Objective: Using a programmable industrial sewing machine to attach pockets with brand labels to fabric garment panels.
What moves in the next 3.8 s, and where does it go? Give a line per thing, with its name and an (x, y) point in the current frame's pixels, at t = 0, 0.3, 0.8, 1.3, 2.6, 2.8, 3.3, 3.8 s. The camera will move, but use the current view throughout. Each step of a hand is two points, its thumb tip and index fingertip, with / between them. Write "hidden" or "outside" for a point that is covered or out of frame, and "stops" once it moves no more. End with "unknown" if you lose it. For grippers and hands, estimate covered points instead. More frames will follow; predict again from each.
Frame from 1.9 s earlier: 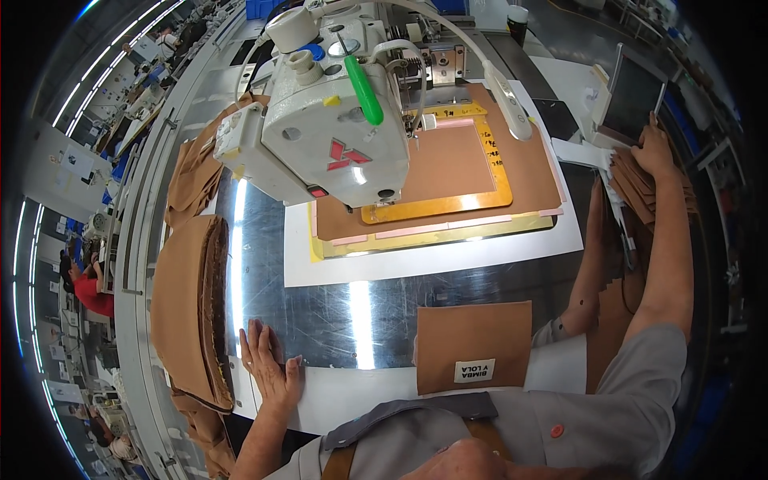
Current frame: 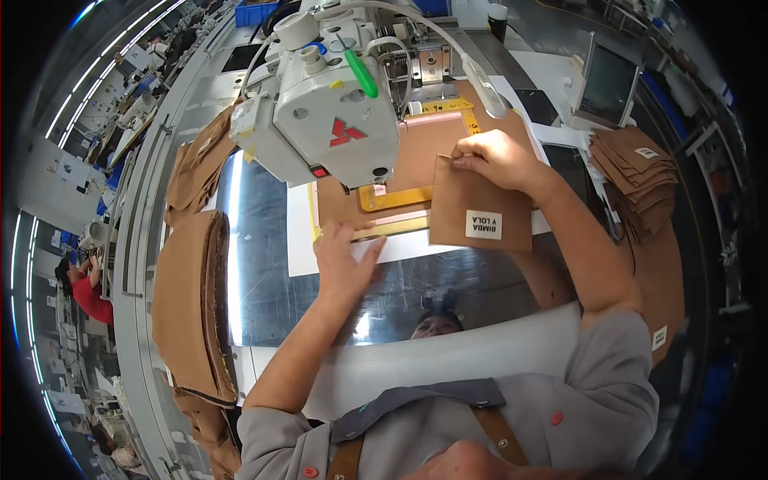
small brown pocket with brand label: (481, 204) (444, 164) (431, 164) (416, 172) (402, 186) (409, 187) (417, 189) (419, 188)
left hand: (389, 254)/(376, 235) (376, 216)/(366, 210) (412, 238)/(392, 194) (408, 236)/(383, 195) (414, 234)/(382, 194) (415, 231)/(385, 192) (419, 231)/(389, 192) (428, 232)/(395, 194)
right hand: (455, 167)/(454, 163) (414, 123)/(415, 120) (392, 131)/(395, 127) (386, 135)/(386, 131) (386, 149)/(391, 147) (391, 160)/(392, 146) (390, 178)/(387, 141) (390, 179)/(388, 141)

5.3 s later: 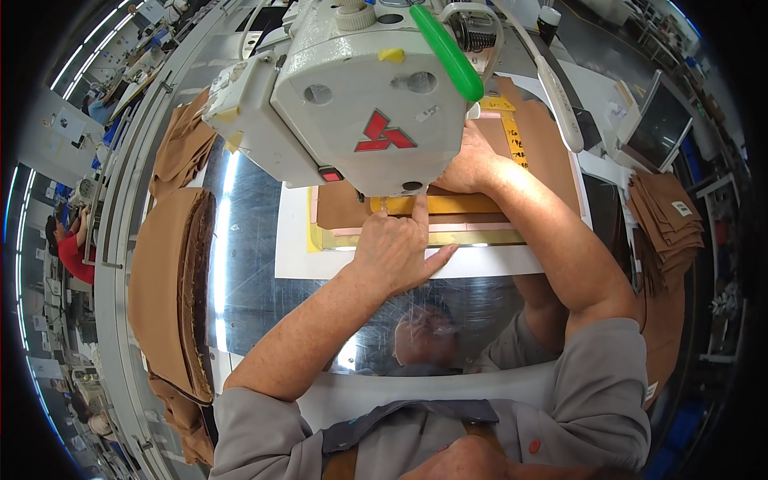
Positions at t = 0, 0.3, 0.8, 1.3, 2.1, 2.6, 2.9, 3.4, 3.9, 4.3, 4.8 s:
small brown pocket with brand label: (442, 190) (442, 190) (449, 202) (443, 212) (444, 245) (446, 253) (446, 253) (465, 242) (457, 240) (456, 240) (444, 238)
large brown fabric panel: (450, 168) (448, 170) (449, 184) (441, 209) (440, 239) (442, 247) (449, 244) (465, 232) (456, 233) (453, 233) (443, 232)
left hand: (451, 248)/(413, 193) (455, 251)/(414, 197) (456, 270)/(418, 212) (439, 294)/(411, 232) (429, 344)/(411, 274) (419, 347)/(410, 284) (430, 283)/(424, 229) (424, 277)/(421, 222) (427, 278)/(432, 228) (429, 280)/(429, 227) (410, 279)/(413, 224)
right hand: (410, 176)/(417, 138) (412, 176)/(419, 137) (416, 179)/(417, 143) (425, 185)/(416, 162) (431, 226)/(419, 192) (431, 242)/(419, 205) (439, 258)/(434, 213) (483, 255)/(491, 209) (462, 251)/(467, 203) stops

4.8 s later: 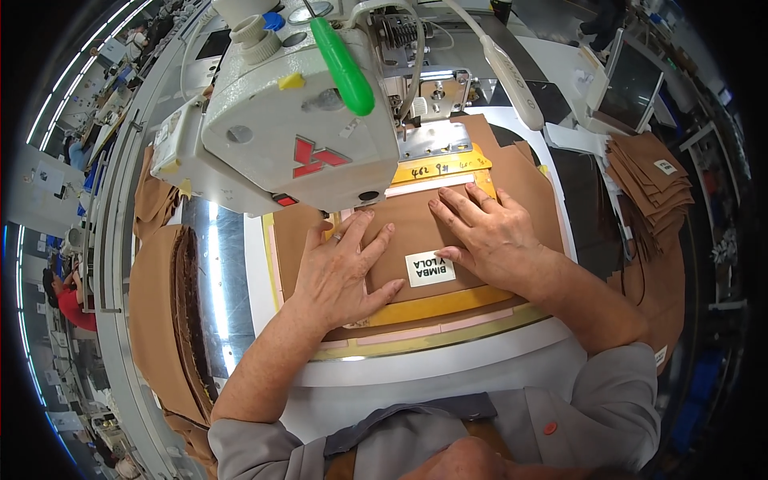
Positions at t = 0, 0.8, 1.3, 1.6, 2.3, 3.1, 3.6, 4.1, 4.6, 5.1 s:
small brown pocket with brand label: (420, 240) (388, 248) (365, 252) (351, 254) (330, 263) (326, 265) (326, 264) (320, 247) (321, 229) (311, 213)
large brown fabric panel: (418, 234) (388, 242) (364, 245) (353, 245) (332, 255) (328, 257) (328, 254) (325, 239) (327, 223) (313, 211)
left hand: (393, 285)/(387, 230) (358, 289)/(341, 225) (344, 289)/(324, 220) (338, 289)/(315, 220) (372, 270)/(370, 221) (379, 282)/(381, 232) (379, 279)/(381, 231) (373, 271)/(383, 234) (373, 278)/(379, 244) (370, 263)/(369, 223)
right hand: (442, 256)/(438, 205) (431, 258)/(431, 203) (411, 268)/(411, 210) (400, 272)/(398, 212) (392, 278)/(388, 224) (412, 321)/(410, 304) (418, 317)/(409, 301) (413, 298)/(403, 278) (411, 281)/(393, 244) (405, 252)/(393, 214)

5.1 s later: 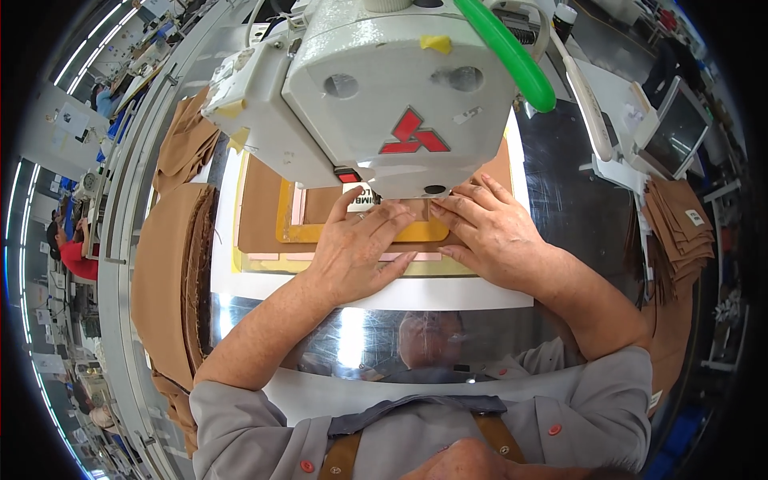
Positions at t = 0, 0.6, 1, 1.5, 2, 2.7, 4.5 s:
small brown pocket with brand label: (358, 194) (356, 177) (356, 177) (356, 177) (356, 177) (471, 162) (461, 370)
large brown fabric panel: (360, 192) (343, 177) (343, 177) (343, 177) (343, 177) (462, 170) (451, 345)
left hand: (405, 257)/(412, 216) (389, 281)/(375, 219) (359, 381)/(325, 330) (348, 367)/(321, 324) (330, 342)/(309, 295) (346, 225)/(343, 223) (368, 361)/(346, 322)
right hand: (443, 252)/(437, 210) (448, 231)/(447, 187) (435, 225)/(437, 178) (462, 222)/(489, 176) (529, 196)/(556, 170) (537, 196)/(533, 191) (538, 370)/(563, 338)

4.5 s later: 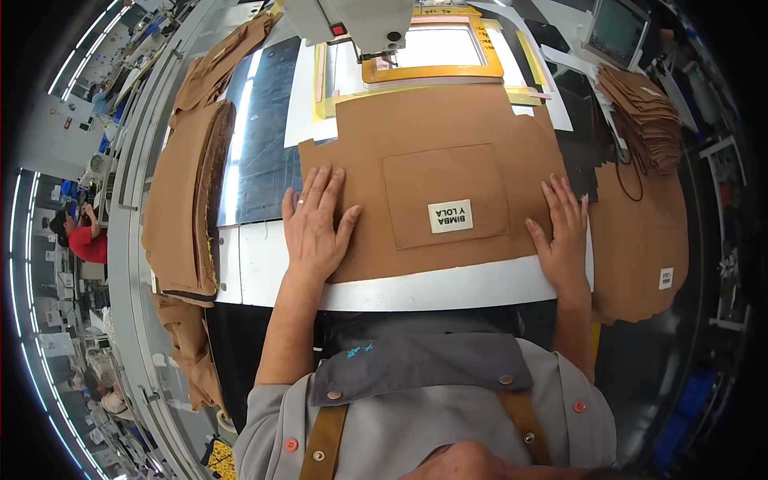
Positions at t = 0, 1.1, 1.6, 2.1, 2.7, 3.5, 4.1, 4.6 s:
thread snips with black cord: (622, 150) (622, 150) (622, 150) (622, 150) (622, 150) (618, 148) (617, 132) (402, 209)
left hand: (360, 208)/(339, 173) (374, 182)/(366, 181) (370, 185)/(368, 180) (366, 209)/(379, 194) (356, 230)/(354, 223) (371, 221)/(372, 214) stops

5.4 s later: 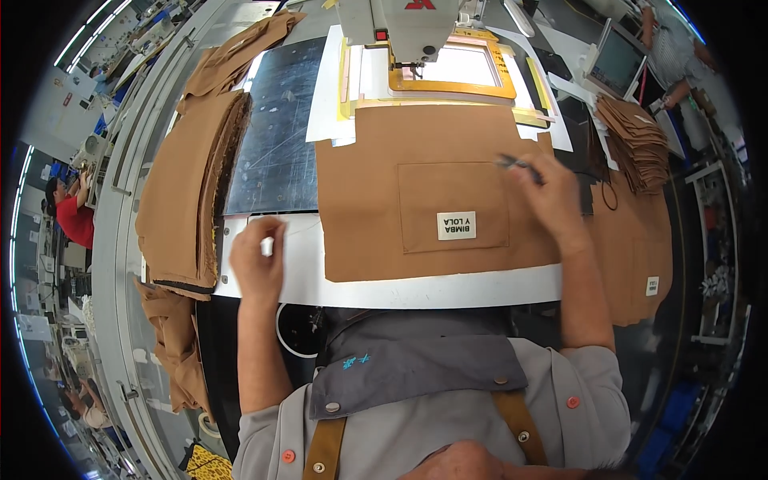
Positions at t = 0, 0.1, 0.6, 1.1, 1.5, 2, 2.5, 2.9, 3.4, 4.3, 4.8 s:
small brown pocket with brand label: (454, 206) (454, 206) (454, 206) (450, 202) (481, 207) (640, 262) (638, 260) (637, 255) (638, 249) (688, 311) (593, 380)
large brown fabric panel: (442, 193) (442, 193) (442, 193) (444, 187) (462, 196) (674, 269) (695, 285) (695, 303) (691, 309) (711, 376) (625, 388)
thread snips with black cord: (518, 166) (576, 160) (616, 177) (622, 182) stops
stack of brown panels with sewn pockets: (631, 254) (631, 254) (631, 254) (631, 254) (631, 254) (631, 254) (631, 254) (627, 256) (630, 257) (679, 325) (592, 385)
left hand: (283, 228)/(278, 225) (239, 254)/(235, 250) (297, 236)/(282, 231) (330, 221)/(314, 223) (351, 220)/(351, 218) (589, 306)/(585, 297) (624, 427)/(616, 406) (553, 320)/(578, 294) unknown
right hand: (516, 171)/(525, 167) (568, 160)/(573, 161) (613, 176)/(623, 169) (522, 192)/(537, 180) (547, 181)/(545, 172) (683, 258)/(689, 252) (646, 314)/(634, 290) (653, 284)/(653, 277) (659, 274)/(651, 267) (696, 336)/(696, 324) (600, 388)/(603, 384)

